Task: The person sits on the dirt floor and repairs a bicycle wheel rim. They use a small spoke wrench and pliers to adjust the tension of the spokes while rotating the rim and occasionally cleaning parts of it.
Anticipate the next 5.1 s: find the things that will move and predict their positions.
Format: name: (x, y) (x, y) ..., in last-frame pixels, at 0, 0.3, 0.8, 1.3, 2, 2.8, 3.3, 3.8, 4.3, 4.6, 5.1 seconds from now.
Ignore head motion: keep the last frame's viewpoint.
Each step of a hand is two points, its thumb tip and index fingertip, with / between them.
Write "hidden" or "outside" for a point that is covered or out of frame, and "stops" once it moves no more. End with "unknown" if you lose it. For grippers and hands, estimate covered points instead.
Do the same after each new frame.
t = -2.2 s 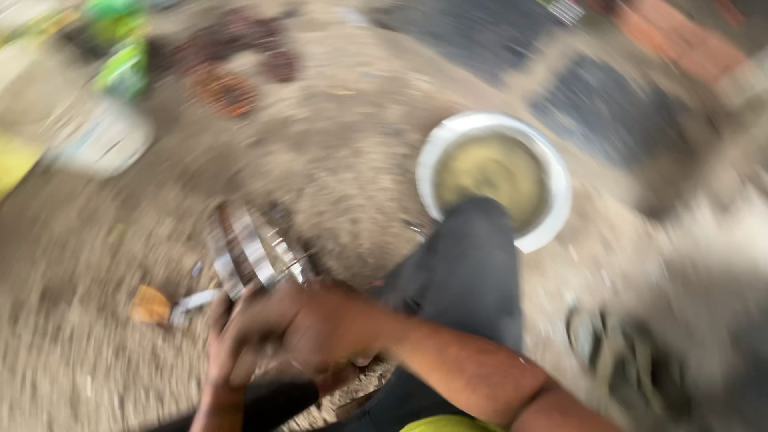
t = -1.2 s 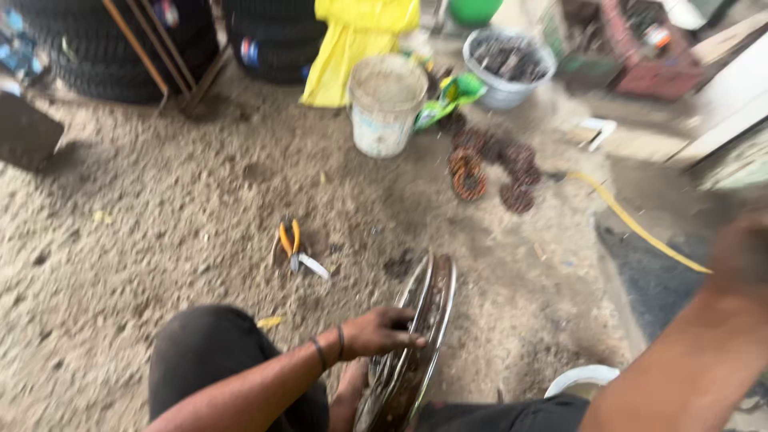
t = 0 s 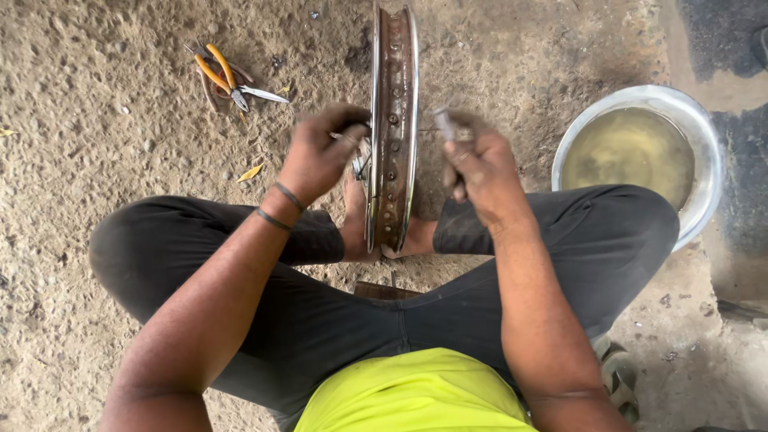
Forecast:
small silver spoke wrench: (445, 126) hidden hidden hidden hidden (335, 77) (471, 115) hidden hidden hidden (368, 94)
left hand: (362, 125)/(369, 111) (384, 142)/(393, 133) (379, 142)/(391, 133) (385, 134)/(397, 121) (375, 141)/(378, 87) (328, 107)/(336, 104) (357, 113)/(358, 109) (378, 148)/(379, 135) (390, 143)/(398, 138) (389, 142)/(398, 123) (357, 130)/(373, 123)
right hand: (447, 143)/(447, 119) (425, 142)/(410, 138) (427, 132)/(427, 138) (422, 162)/(428, 153) (407, 121)/(394, 123) (443, 109)/(438, 118) (463, 116)/(465, 90) (420, 163)/(408, 158) (426, 150)/(422, 147) (430, 108)/(425, 105) (398, 122)/(387, 119)

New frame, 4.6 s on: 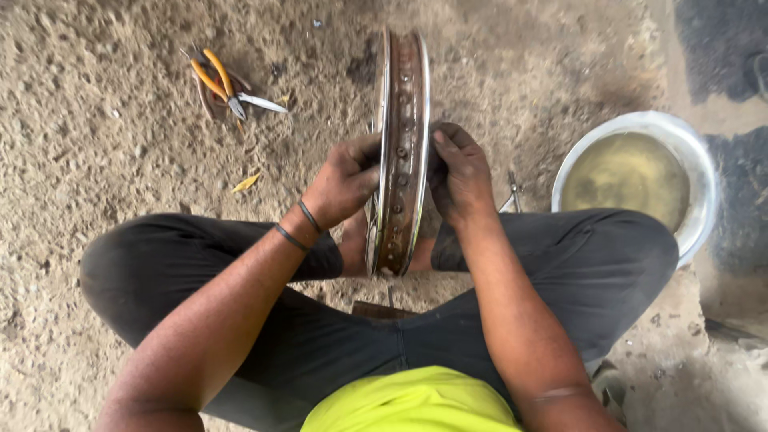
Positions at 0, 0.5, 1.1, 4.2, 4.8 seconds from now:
rusty spoked wheel rim: (402, 154) (404, 146) (406, 152) (386, 124) (375, 156)
small silver spoke wrench: hidden (375, 116) hidden (460, 42) (450, 146)
left hand: (396, 168)/(405, 148) (363, 155)/(380, 148) (388, 165)/(402, 153) (387, 159)/(389, 168) (360, 131)/(363, 142)
right hand: (438, 135)/(432, 131) (404, 146)/(392, 141) (434, 127)/(432, 139) (458, 31)/(458, 31) (466, 132)/(463, 125)

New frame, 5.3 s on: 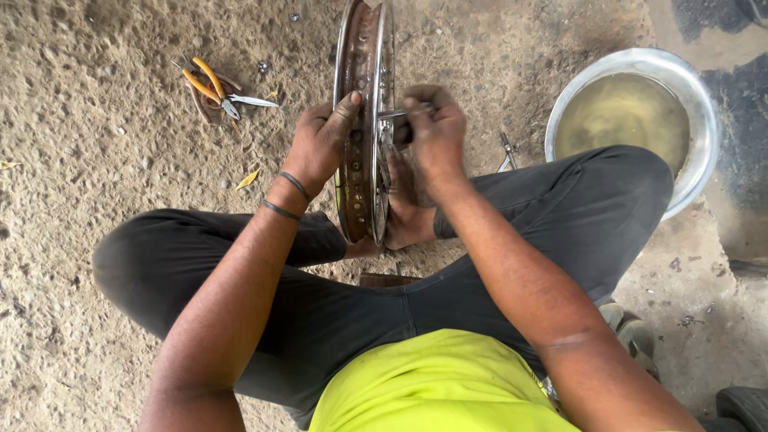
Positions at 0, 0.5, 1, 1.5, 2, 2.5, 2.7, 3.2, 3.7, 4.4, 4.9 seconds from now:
rusty spoked wheel rim: (362, 124) (355, 121) (376, 125) (388, 122) (363, 124) (382, 126) (381, 127) (378, 126) (381, 127) (379, 127) (375, 129)
small silver spoke wrench: (404, 112) hidden hidden hidden (410, 98) (425, 119) hidden hidden hidden hidden (452, 112)
left hand: (354, 97)/(356, 133) (344, 102)/(354, 125) (375, 106)/(356, 68) (356, 145)/(357, 130) (333, 108)/(333, 87) (389, 113)/(378, 100) (385, 118)/(382, 109) (383, 119)/(396, 112) (388, 122)/(359, 74) (339, 108)/(344, 90) (372, 107)/(367, 88)
right hand: (403, 102)/(400, 96) (369, 147)/(372, 142) (394, 93)/(382, 90) (400, 114)/(391, 110) (419, 111)/(410, 110) (419, 127)/(410, 114) (395, 137)/(386, 130) (407, 105)/(409, 97) (394, 108)/(382, 111) (444, 83)/(433, 89) (444, 78)/(429, 84)

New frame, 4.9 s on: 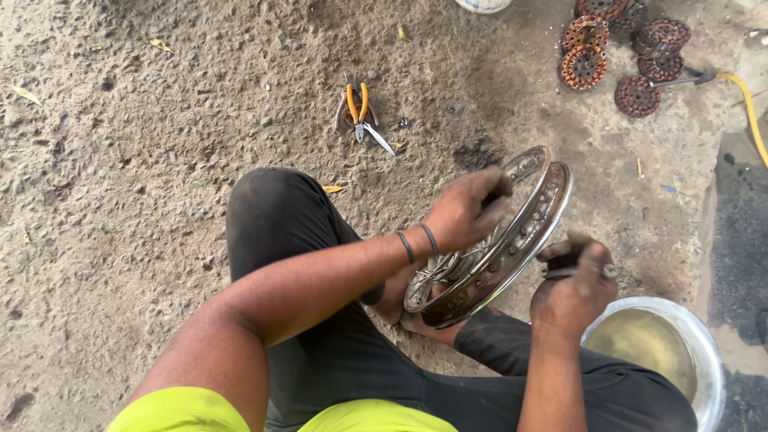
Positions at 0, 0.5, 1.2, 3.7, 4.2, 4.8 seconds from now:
small silver spoke wrench: (576, 272) (553, 250) hidden hidden hidden hidden
left hand: (505, 222)/(510, 207) (477, 242)/(498, 234) (501, 244)/(506, 244) (501, 209)/(503, 204) (523, 192)/(502, 196) (491, 186)/(482, 184)
right hand: (590, 248)/(569, 241) (546, 235)/(542, 226) (534, 217)/(549, 249) unknown

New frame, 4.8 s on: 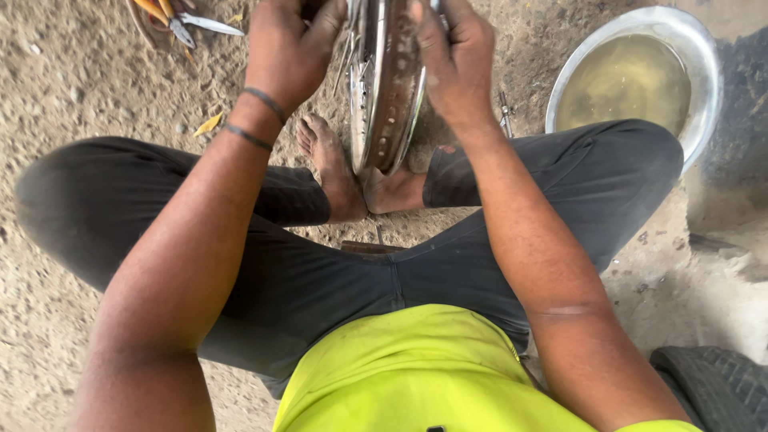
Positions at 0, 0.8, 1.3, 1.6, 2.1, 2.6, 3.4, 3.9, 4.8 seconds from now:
rusty spoked wheel rim: (390, 72) (389, 54) (369, 83) (377, 74) (363, 80) (337, 87) (349, 93) (373, 106) (371, 110)
small silver spoke wrench: hidden (441, 47) (421, 79) (410, 98) hidden hidden (373, 88) hidden hidden
left hand: (339, 10)/(331, 14) (283, 18)/(295, 13) (320, 22)/(317, 1) (338, 37)/(340, 34) (366, 77)/(365, 79) (316, 43)/(314, 45) (335, 49)/(336, 76) (373, 92)/(375, 114) (367, 98)/(378, 120)
right hand: (417, 15)/(417, 29) (410, 38)/(412, 42) (373, 102)/(379, 103) (378, 90)/(387, 95) (359, 130)/(367, 129) (356, 143)/(365, 114) (385, 98)/(377, 88) (405, 114)/(391, 101) (401, 147)/(406, 142)

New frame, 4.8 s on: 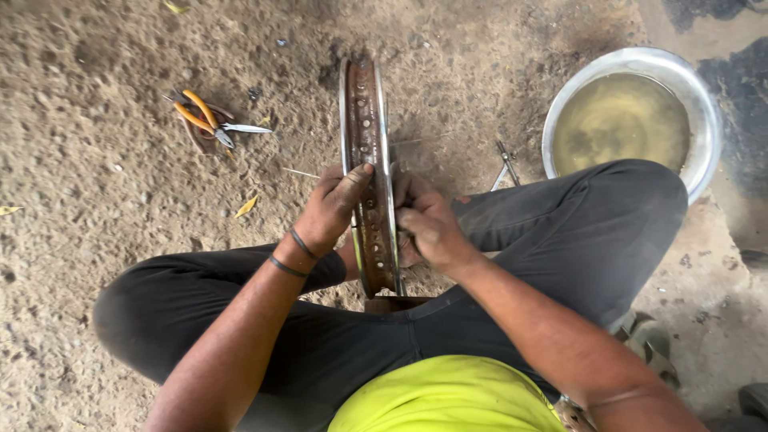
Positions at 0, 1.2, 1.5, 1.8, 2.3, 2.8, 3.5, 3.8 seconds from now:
small silver spoke wrench: hidden (405, 143) (401, 124) hidden hidden hidden (349, 198) (297, 148)
left hand: (365, 168)/(379, 184) (365, 160)/(366, 149) (371, 163)/(371, 143) (375, 168)/(361, 128) (348, 132)/(357, 119) (346, 148)/(346, 158) (337, 201)/(343, 225) (304, 175)/(318, 198)
right hand: (398, 204)/(402, 200) (409, 149)/(393, 169) (402, 136)/(387, 155) (394, 137)/(374, 139) (373, 151)/(364, 158) (387, 142)/(365, 157) (394, 136)/(372, 144) (429, 134)/(412, 144)

